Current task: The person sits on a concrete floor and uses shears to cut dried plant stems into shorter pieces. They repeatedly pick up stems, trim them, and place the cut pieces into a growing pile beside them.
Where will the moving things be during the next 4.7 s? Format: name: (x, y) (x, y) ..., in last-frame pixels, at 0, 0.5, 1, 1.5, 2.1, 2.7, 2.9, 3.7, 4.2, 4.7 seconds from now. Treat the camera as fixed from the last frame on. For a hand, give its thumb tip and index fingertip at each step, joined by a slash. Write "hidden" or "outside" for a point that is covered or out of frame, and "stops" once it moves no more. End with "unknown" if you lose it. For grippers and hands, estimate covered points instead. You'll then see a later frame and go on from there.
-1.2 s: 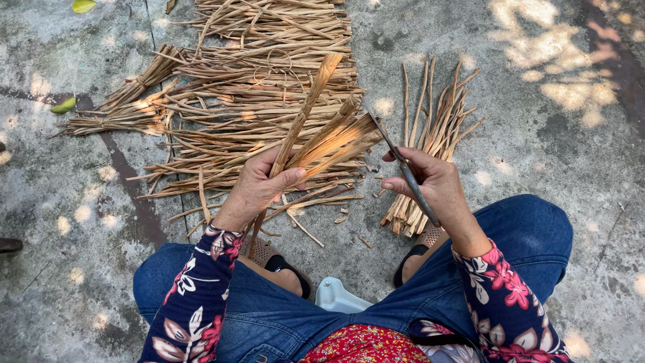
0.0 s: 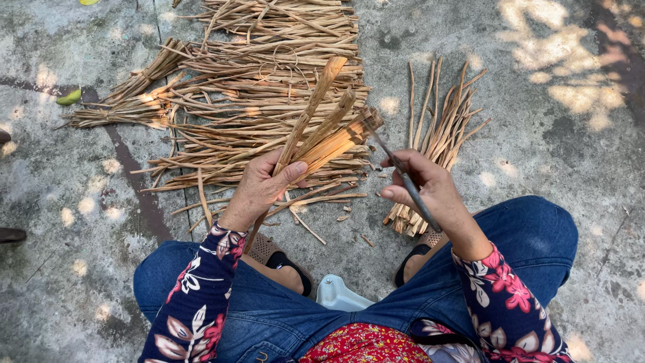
large metal shears: (399, 167) (398, 164) (405, 156) (406, 157) (416, 155) (425, 137) (407, 148) (474, 131) (443, 130) (442, 127)
handful of dried plant stems: (300, 159) (306, 169) (300, 164) (301, 178) (304, 180) (314, 176) (315, 179) (313, 173) (327, 188) (312, 162)
single dried plant stem: hidden hidden hidden hidden hidden hidden hidden hidden (359, 166) (381, 160)
left hand: (301, 165)/(308, 158) (308, 176)/(314, 171) (301, 166)/(307, 158) (310, 180)/(314, 168) (313, 183)/(318, 170) (322, 186)/(326, 166) (327, 188)/(328, 169) (317, 174)/(322, 183) (333, 196)/(338, 180) (324, 176)/(331, 175)
right hand: (382, 190)/(385, 164) (379, 187)/(386, 163) (385, 178)/(391, 156) (386, 180)/(392, 150) (396, 172)/(400, 155) (393, 163)/(408, 135) (390, 162)/(400, 135) (424, 141)/(445, 125) (397, 155)/(413, 129) (398, 147)/(415, 126)

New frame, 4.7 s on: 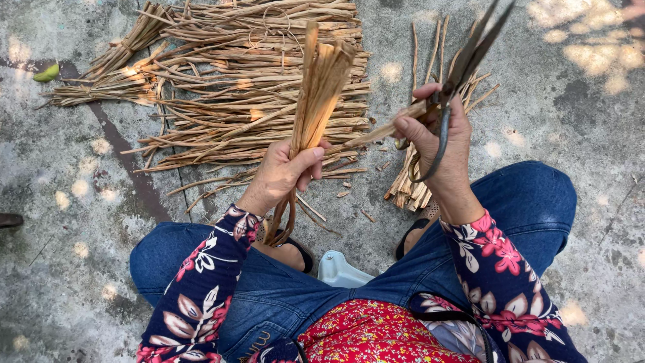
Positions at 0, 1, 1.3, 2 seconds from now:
large metal shears: (450, 93) (549, 82) (465, 108) (485, 89)
handful of dried plant stems: (307, 136) (303, 125) (286, 116) (301, 124)
single dried plant stem: (381, 132) (421, 96) (390, 157) (384, 103)
left hand: (320, 151)/(328, 150) (320, 137)/(322, 136) (306, 132)/(309, 127) (321, 133)/(323, 133)
right hand: (400, 117)/(419, 93) (490, 77)/(515, 72) (419, 128)/(432, 111) (434, 91)/(450, 79)

